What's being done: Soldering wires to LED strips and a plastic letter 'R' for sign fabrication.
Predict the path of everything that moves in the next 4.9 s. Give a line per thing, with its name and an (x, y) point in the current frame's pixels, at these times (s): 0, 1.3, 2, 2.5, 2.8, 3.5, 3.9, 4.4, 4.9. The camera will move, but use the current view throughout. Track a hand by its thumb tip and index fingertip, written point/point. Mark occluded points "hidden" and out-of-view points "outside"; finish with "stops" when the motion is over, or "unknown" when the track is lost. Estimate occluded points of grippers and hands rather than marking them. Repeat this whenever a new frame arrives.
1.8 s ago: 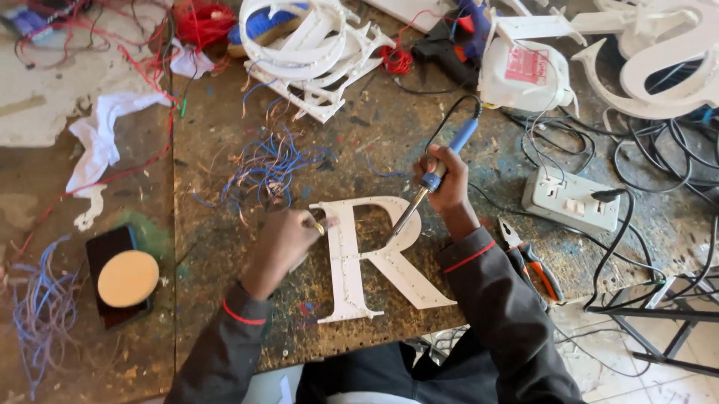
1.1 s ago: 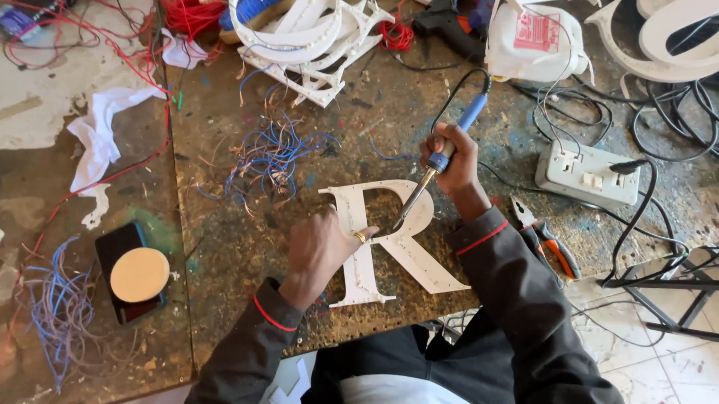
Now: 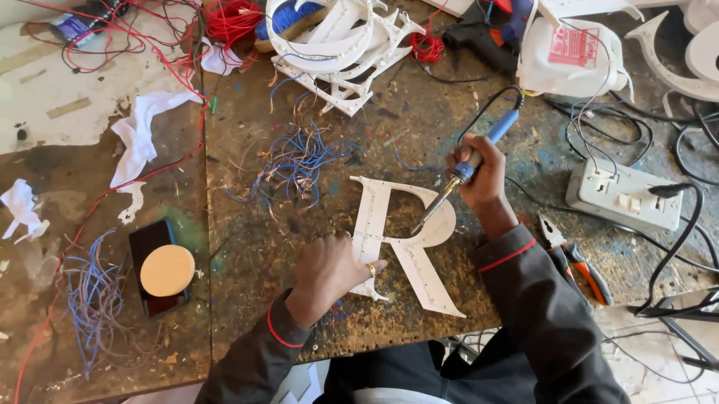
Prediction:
blue soldering iron: (467, 167) (454, 177) (436, 188) stops
white plastic letter R: (398, 241) (384, 227) stops
left hand: (382, 265)/(341, 260) (369, 252)/(375, 256) (376, 261)/(372, 260) stops
right hand: (468, 138)/(467, 159) (450, 149)/(451, 171) (424, 163)/(427, 184) (422, 165)/(424, 185) (423, 166)/(425, 189) stops

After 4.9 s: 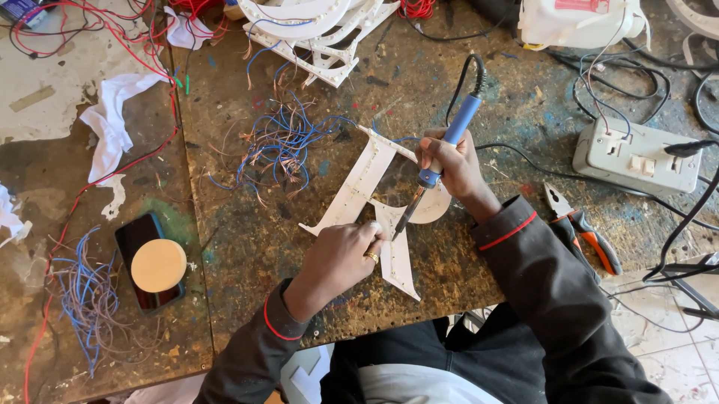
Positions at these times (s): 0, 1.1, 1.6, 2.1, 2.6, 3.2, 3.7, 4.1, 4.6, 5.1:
left hand: (379, 245)/(375, 244) (382, 245)/(375, 241) (375, 244)/(367, 241) (375, 238)/(369, 236) (369, 233)/(364, 239) (381, 245)/(376, 242) stops

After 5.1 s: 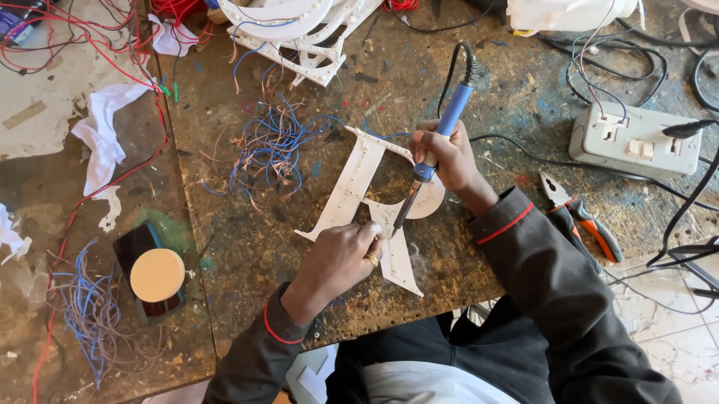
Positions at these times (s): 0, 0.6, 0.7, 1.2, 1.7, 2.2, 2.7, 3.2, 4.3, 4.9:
blue soldering iron: (430, 160) (431, 160) (428, 162) (429, 162) (428, 162) (429, 161) (431, 160) (429, 162) (433, 156) (440, 110)
left hand: (379, 241)/(377, 237) (380, 240)/(376, 239) (380, 240)/(376, 239) (379, 240)/(376, 240) (381, 240)/(378, 240) (382, 238)/(379, 240) (380, 238)/(379, 237) (382, 239)/(379, 237) (366, 241)/(371, 226) (309, 256)/(311, 245)
right hand: (412, 135)/(417, 160) (412, 133)/(420, 159) (411, 135)/(417, 160) (410, 135)/(416, 161) (408, 135)/(414, 162) (410, 134)/(416, 161) (413, 134)/(419, 159) (410, 135)/(417, 160) (418, 127)/(426, 154) (434, 99)/(434, 99)

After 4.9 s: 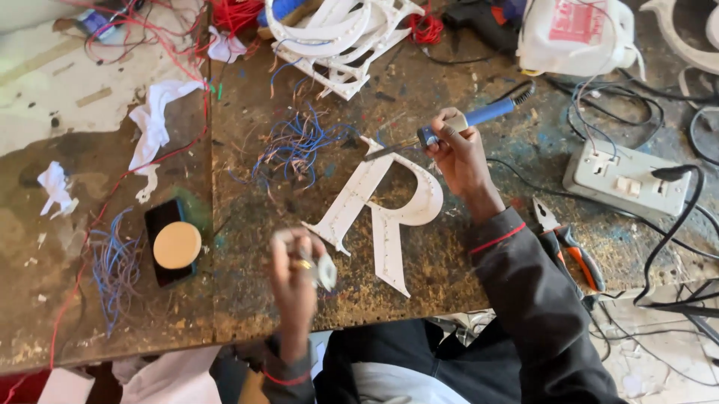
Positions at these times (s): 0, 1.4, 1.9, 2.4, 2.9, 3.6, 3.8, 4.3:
blue soldering iron: (440, 131) (426, 165) (421, 172) stops
white plastic letter R: (377, 209) (393, 203) stops
left hand: (307, 241)/(310, 232) (362, 244)/(362, 236) (369, 247)/(364, 251) (371, 247)/(365, 251) (372, 246)/(367, 249) stops
right hand: (435, 121)/(437, 121) (404, 154)/(410, 173) stops

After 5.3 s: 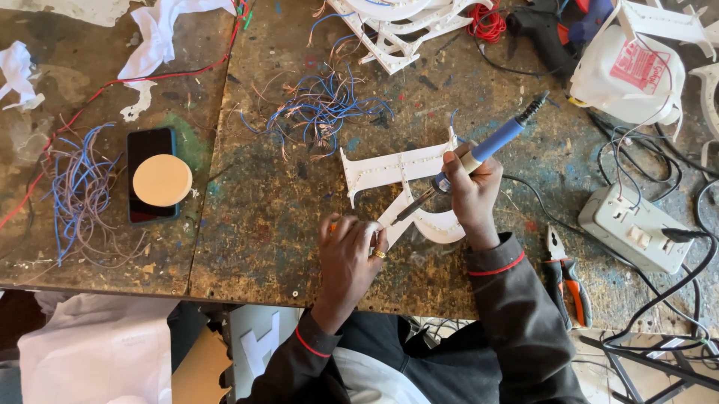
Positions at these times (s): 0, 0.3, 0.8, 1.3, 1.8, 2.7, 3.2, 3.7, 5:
blue soldering iron: (460, 171) (467, 168) (459, 170) (506, 152) (531, 147) (513, 148) (510, 149) stops
small solder wire spool: hidden hidden hidden hidden hidden hidden hidden (273, 182) (301, 183)
left hand: (384, 230)/(378, 231) (381, 229)/(376, 228) (383, 230)/(377, 229) (366, 226)/(362, 222) (290, 198)/(291, 184) (303, 190)/(307, 178) (308, 173)/(308, 170) (263, 151)/(278, 149) (280, 188)/(272, 155)
right hand: (445, 152)/(445, 172) (454, 147)/(450, 169) (446, 152)/(445, 172) (509, 126)/(509, 141) (544, 127)/(533, 143) (522, 127)/(513, 143) (522, 126)/(514, 140) (526, 127)/(516, 143) (519, 126)/(510, 142)

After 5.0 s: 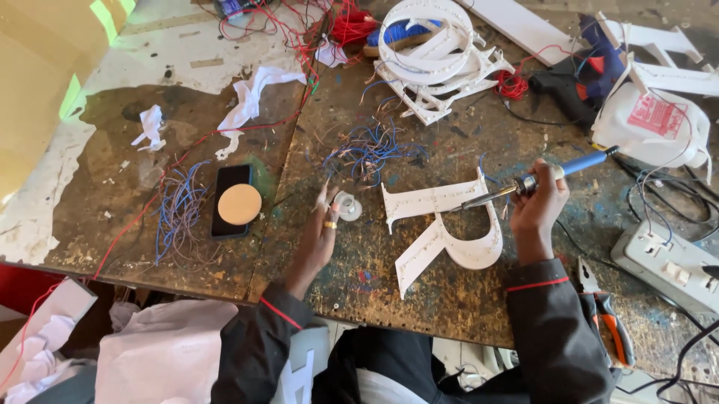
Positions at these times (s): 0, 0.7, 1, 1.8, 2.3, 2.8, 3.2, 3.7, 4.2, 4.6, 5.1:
small solder wire spool: (348, 208) (367, 213) (367, 213) (373, 206) (368, 209) stops
left hand: (332, 208)/(328, 183) (358, 278)/(362, 267) (279, 203)/(287, 197) (363, 207)/(375, 205) (359, 213)/(374, 207) (357, 210)/(372, 202) (358, 210)/(373, 202) (367, 212)/(373, 206) (355, 213)/(373, 209) (350, 215)/(375, 200) (301, 156)/(296, 153)

